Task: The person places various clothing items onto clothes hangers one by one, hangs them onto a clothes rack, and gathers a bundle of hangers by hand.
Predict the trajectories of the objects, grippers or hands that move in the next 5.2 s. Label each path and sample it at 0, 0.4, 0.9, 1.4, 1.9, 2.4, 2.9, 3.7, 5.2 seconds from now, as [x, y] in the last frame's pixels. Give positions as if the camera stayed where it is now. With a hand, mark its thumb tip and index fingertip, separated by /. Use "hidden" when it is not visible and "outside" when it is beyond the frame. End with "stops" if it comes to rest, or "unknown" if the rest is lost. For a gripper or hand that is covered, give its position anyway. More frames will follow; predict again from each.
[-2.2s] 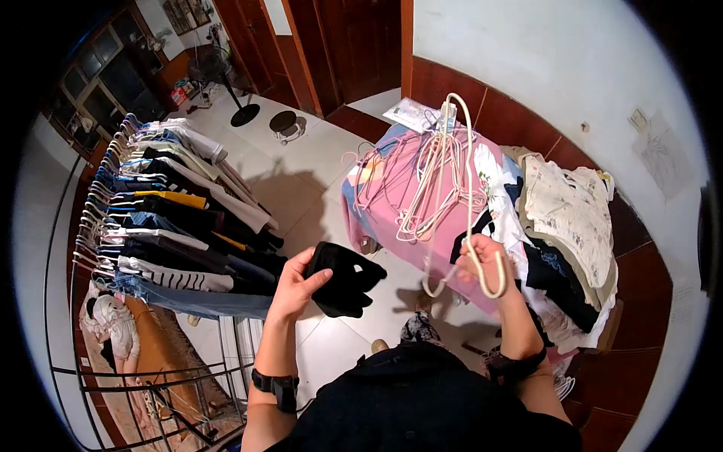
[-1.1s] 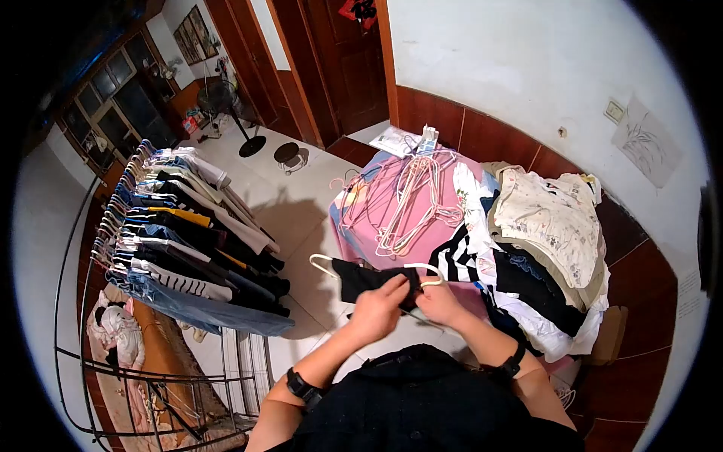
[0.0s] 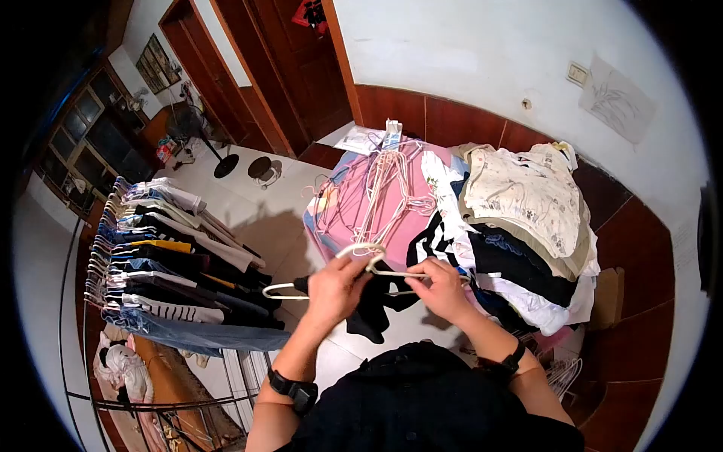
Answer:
black T-shirt with small white logo: [368, 307] [356, 295] [345, 288] [353, 301] [357, 297] [359, 298] [373, 284] [374, 335] [209, 393]
cream plastic hanger: [367, 271] [341, 253] [340, 258] [320, 272] [340, 284] [332, 273] [355, 255] [339, 288] [179, 379]
left hand: [367, 274]/[368, 258] [326, 252]/[315, 248] [325, 258]/[319, 246] [304, 277]/[295, 270] [343, 288]/[333, 279] [304, 283]/[299, 280] [309, 289]/[302, 275] [313, 325]/[307, 325] [205, 390]/[176, 388]
right hand: [408, 277]/[413, 271] [444, 263]/[453, 250] [390, 278]/[396, 274] [433, 267]/[427, 258] [383, 287]/[376, 278] [412, 262]/[406, 253] [438, 248]/[435, 240] [404, 274]/[404, 260] [220, 380]/[217, 378]

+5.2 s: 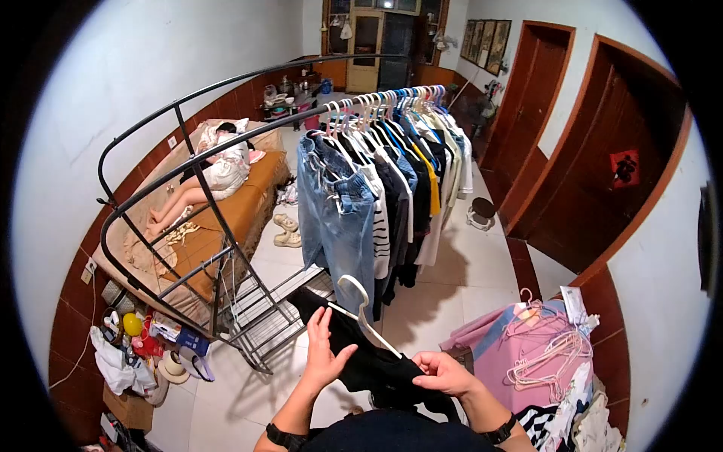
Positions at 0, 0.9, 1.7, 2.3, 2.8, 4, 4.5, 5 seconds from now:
black T-shirt with small white logo: [371, 362] [369, 182] [318, 155] [317, 147] [335, 180] hidden hidden hidden
cream plastic hanger: [363, 320] [345, 184] [329, 140] [328, 145] [325, 144] hidden hidden hidden
left hand: [355, 345]/[329, 305] [302, 182]/[311, 170] [302, 146]/[306, 142] [304, 149]/[309, 147] [303, 159]/[303, 151] [509, 413]/[507, 411] [566, 392]/[565, 391] [528, 391]/[541, 368]
right hand: [413, 379]/[409, 371] [395, 224]/[390, 221] [348, 172]/[350, 170] [344, 174]/[350, 167] [384, 248]/[389, 231] outside outside [564, 437]/[568, 432]

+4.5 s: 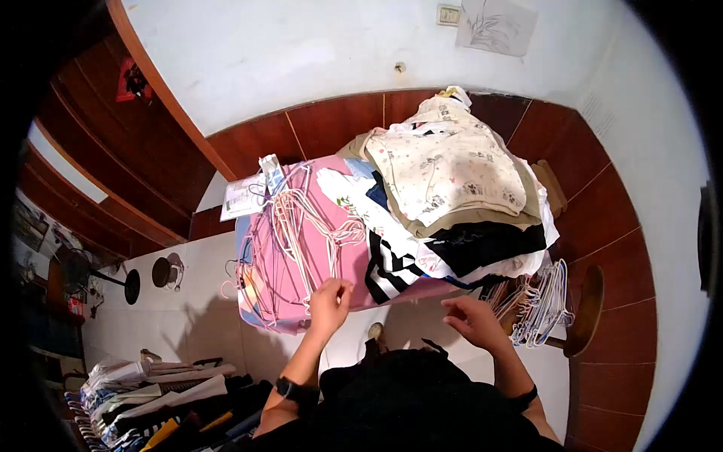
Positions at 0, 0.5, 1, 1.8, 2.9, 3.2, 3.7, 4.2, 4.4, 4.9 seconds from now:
cream floral pants: [446, 167] [446, 167] [446, 167] [446, 167] [463, 170] [461, 167] [475, 189] [472, 321] [452, 374] outside
pink plastic hanger: [316, 240] [316, 240] [313, 238] [423, 183] [530, 203] [524, 200] [533, 220] [496, 378] outside outside
left hand: [348, 285]/[347, 285] [345, 292]/[315, 275] [335, 292]/[303, 277] [357, 259]/[366, 214] [433, 216]/[426, 207] [426, 218]/[424, 207] [437, 255]/[431, 259] outside/[456, 434] outside outside
right hand: [446, 320]/[445, 304] [423, 288]/[417, 275] [350, 266]/[349, 259] [418, 201]/[425, 180] [507, 211]/[512, 200] [508, 209]/[509, 199] [525, 249]/[527, 240] [497, 401]/[493, 398] outside outside

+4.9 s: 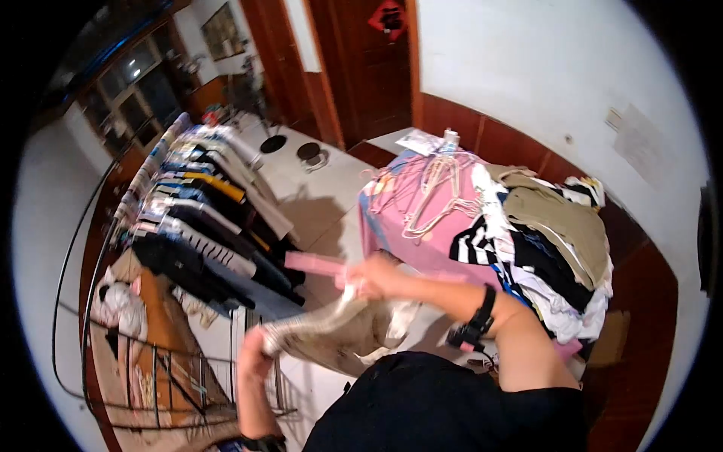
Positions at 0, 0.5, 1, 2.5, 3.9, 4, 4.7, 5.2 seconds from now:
cream floral pants: [339, 330] [323, 330] [359, 352] [353, 345] [346, 327] [348, 332] [328, 316] [366, 366]
pink plastic hanger: [361, 273] [385, 296] [372, 261] [364, 288] [321, 305] [330, 305] [257, 302] [325, 339]
left hand: [258, 326]/[270, 326] [310, 374]/[308, 372] [310, 371]/[314, 367] [332, 322]/[329, 318] [277, 345]/[280, 334] [282, 344]/[285, 334] [228, 349]/[223, 346] [297, 378]/[293, 375]
right hand: [349, 288]/[352, 285] [402, 308]/[396, 307] [386, 300]/[390, 293] [361, 294]/[357, 280] [409, 266]/[405, 262] [400, 272]/[394, 265] [382, 222]/[371, 210] [415, 312]/[400, 307]

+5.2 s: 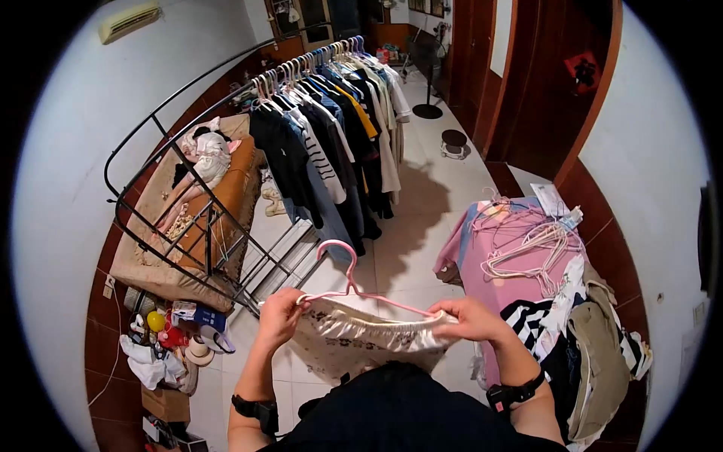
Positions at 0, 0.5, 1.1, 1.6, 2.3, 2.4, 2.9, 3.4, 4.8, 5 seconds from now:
cream floral pants: [367, 339] [365, 349] [356, 296] [352, 271] [320, 229] [317, 224] [311, 196] [321, 198] [321, 238] [321, 238]
pink plastic hanger: [356, 294] [327, 297] [281, 213] [286, 175] [268, 127] [264, 122] [254, 102] [265, 110] hidden hidden
left hand: [308, 305]/[307, 300] [293, 298]/[293, 292] [257, 217]/[255, 212] [260, 182]/[259, 175] [251, 138]/[250, 133] [248, 132]/[247, 127] [245, 110]/[245, 106] [256, 120]/[257, 116] [382, 257]/[384, 254] [412, 290]/[414, 288]
right hand: [439, 331]/[432, 318] [422, 343]/[402, 333] [344, 247]/[330, 236] [350, 207]/[346, 193] [322, 145]/[316, 137] [312, 140]/[308, 132] [277, 123]/[282, 115] [278, 127]/[283, 119] [418, 290]/[422, 281] [449, 335]/[452, 326]

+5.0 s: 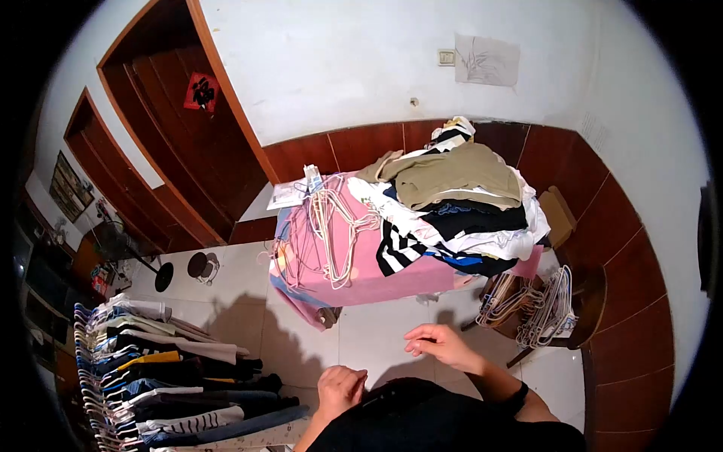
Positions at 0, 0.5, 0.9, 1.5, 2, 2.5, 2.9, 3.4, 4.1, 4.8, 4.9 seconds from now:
pink plastic hanger: [337, 232] [337, 232] [337, 232] [337, 232] [337, 232] [339, 235] [340, 235] [340, 230] [453, 172] [505, 174] [498, 175]
left hand: [362, 374]/[361, 372] [370, 273]/[369, 271] [349, 258]/[332, 246] [348, 257]/[342, 260] [348, 257]/[343, 256] [352, 261]/[347, 257] [350, 261]/[345, 255] [349, 255]/[332, 242] [409, 199]/[417, 179] [460, 185]/[460, 173] [458, 184]/[458, 177]
right hand: [413, 341]/[404, 337] [459, 283]/[454, 280] [444, 240]/[442, 238] [451, 220]/[448, 218] [454, 216]/[449, 215] [436, 215]/[432, 215] [375, 208]/[370, 206] [348, 221]/[348, 223] [440, 158]/[448, 151] [507, 184]/[505, 172] [504, 182]/[503, 172]

